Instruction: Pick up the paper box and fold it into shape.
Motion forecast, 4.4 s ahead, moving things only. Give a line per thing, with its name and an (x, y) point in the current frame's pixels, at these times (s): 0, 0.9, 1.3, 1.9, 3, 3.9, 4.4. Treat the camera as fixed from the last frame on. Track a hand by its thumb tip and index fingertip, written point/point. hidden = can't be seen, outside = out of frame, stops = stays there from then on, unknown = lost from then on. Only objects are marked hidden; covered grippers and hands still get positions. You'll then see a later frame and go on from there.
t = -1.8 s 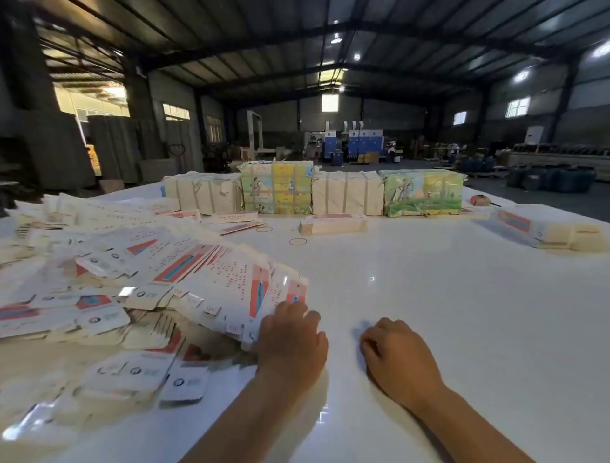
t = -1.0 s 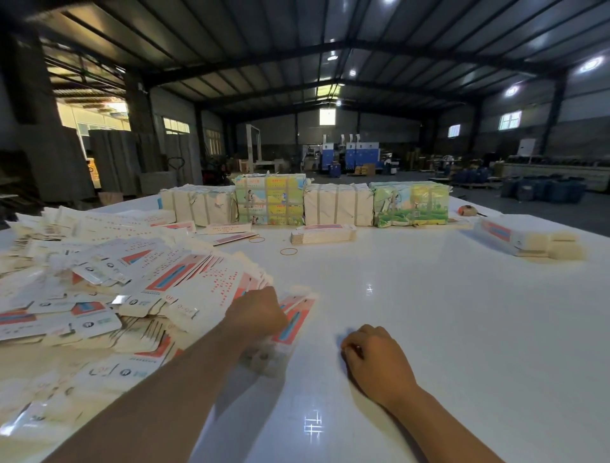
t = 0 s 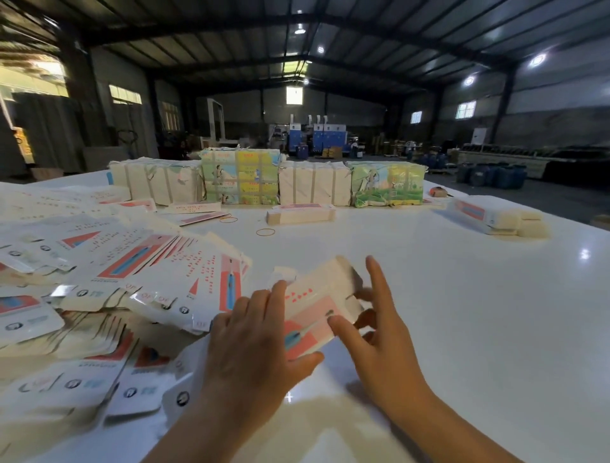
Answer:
white and red paper box: (281, 334) (284, 332) (288, 340) (286, 344) (287, 349) (286, 351) (291, 350)
left hand: (330, 354)/(287, 274) (328, 356)/(296, 291) (332, 356)/(300, 289) (327, 374)/(293, 321) (337, 359)/(309, 293) (328, 380)/(296, 327) (334, 366)/(301, 310)
right hand: (333, 306)/(352, 264) (342, 301)/(334, 295) (347, 303)/(349, 266) (350, 312)/(329, 305) (355, 299)/(332, 322) (346, 308)/(329, 319) (341, 306)/(321, 299)

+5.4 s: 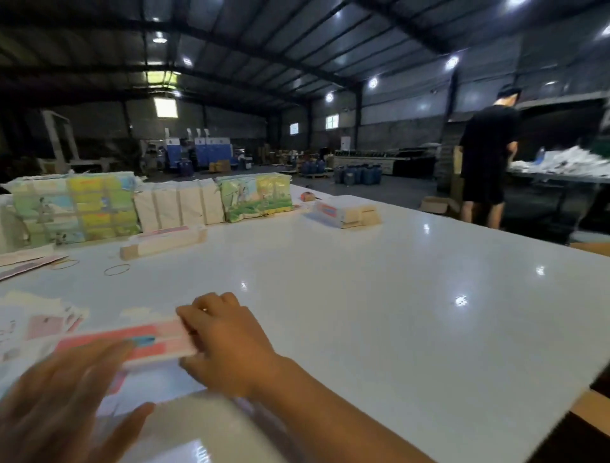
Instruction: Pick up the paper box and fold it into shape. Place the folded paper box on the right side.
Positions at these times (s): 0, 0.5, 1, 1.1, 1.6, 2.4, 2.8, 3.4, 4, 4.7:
white and red paper box: (103, 360) (103, 360) (103, 360) (103, 360) (103, 360) (133, 288) (142, 385) (123, 394) (125, 396) (125, 406)

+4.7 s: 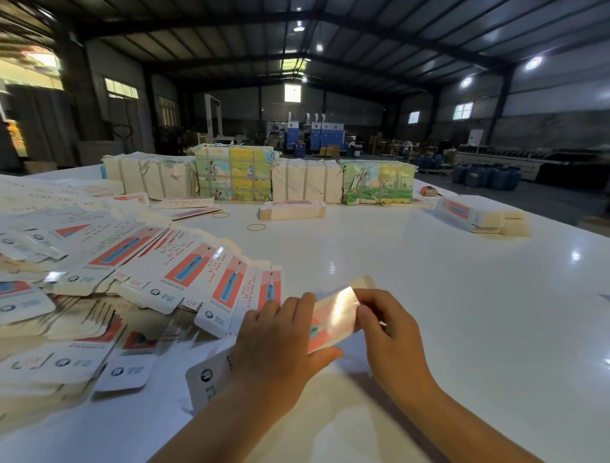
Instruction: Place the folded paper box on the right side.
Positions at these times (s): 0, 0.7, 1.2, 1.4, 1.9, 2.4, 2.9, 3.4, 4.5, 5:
white and red paper box: (291, 336) (292, 332) (278, 335) (279, 335) (284, 338) (285, 340) (282, 348) (275, 340) (387, 246) outside
left hand: (347, 347)/(316, 287) (345, 347)/(317, 281) (338, 328)/(311, 280) (338, 336)/(310, 287) (333, 357)/(305, 310) (330, 360)/(301, 316) (335, 367)/(307, 317) (335, 324)/(306, 277) unknown
right hand: (361, 304)/(347, 300) (354, 300)/(343, 294) (346, 304)/(329, 290) (356, 295)/(331, 290) (366, 296)/(338, 303) (359, 302)/(335, 299) (351, 309)/(341, 280) (335, 310)/(320, 299) (402, 283)/(403, 254) outside

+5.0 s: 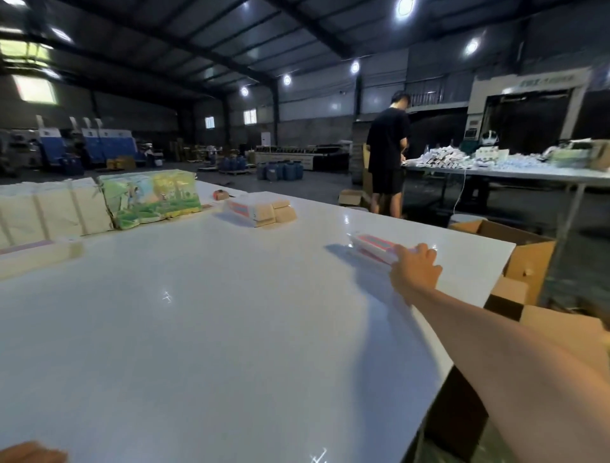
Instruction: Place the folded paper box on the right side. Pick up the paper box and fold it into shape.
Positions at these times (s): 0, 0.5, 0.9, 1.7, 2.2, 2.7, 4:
right hand: (402, 261)/(394, 249) (275, 237)/(273, 220) (93, 412)/(100, 422) (74, 413)/(85, 426) (76, 412)/(86, 421) (109, 374)/(90, 330) (48, 422)/(42, 431)

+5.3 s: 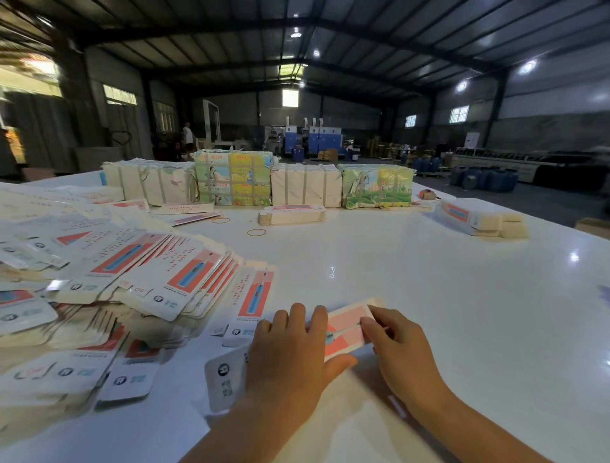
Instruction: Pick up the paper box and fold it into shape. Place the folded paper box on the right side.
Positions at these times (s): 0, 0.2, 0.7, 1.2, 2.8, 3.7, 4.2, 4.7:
white and red paper box: (300, 346) (301, 347) (311, 346) (295, 349) (300, 352) (298, 355) outside outside
left hand: (354, 351)/(323, 300) (354, 352)/(324, 301) (361, 354)/(329, 297) (355, 348)/(322, 297) (359, 375)/(321, 330) unknown
right hand: (368, 314)/(352, 309) (370, 316)/(352, 315) (366, 310)/(355, 298) (356, 304)/(347, 323) (367, 311)/(356, 294) (343, 369)/(329, 316) outside outside

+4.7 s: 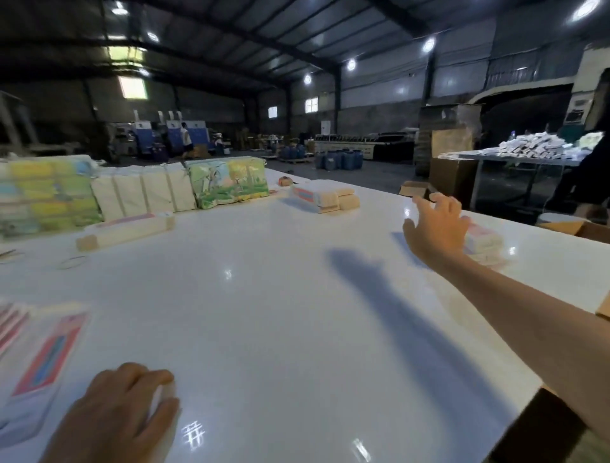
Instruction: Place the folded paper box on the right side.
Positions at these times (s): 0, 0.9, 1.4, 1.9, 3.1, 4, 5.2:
white and red paper box: (40, 365) (45, 345) (66, 323) (99, 376) (103, 369) (98, 402) (93, 409)
left hand: (178, 406)/(172, 384) (70, 349)/(39, 357) (47, 343)/(54, 326) (125, 406)/(110, 329) (144, 375)/(98, 343) (173, 375)/(133, 332) (173, 379)/(126, 338)
right hand: (407, 218)/(415, 198) (252, 329)/(250, 339) (252, 329)/(250, 340) (256, 330)/(250, 351) (159, 333)/(179, 293) (184, 341)/(173, 323) (193, 327)/(155, 334)

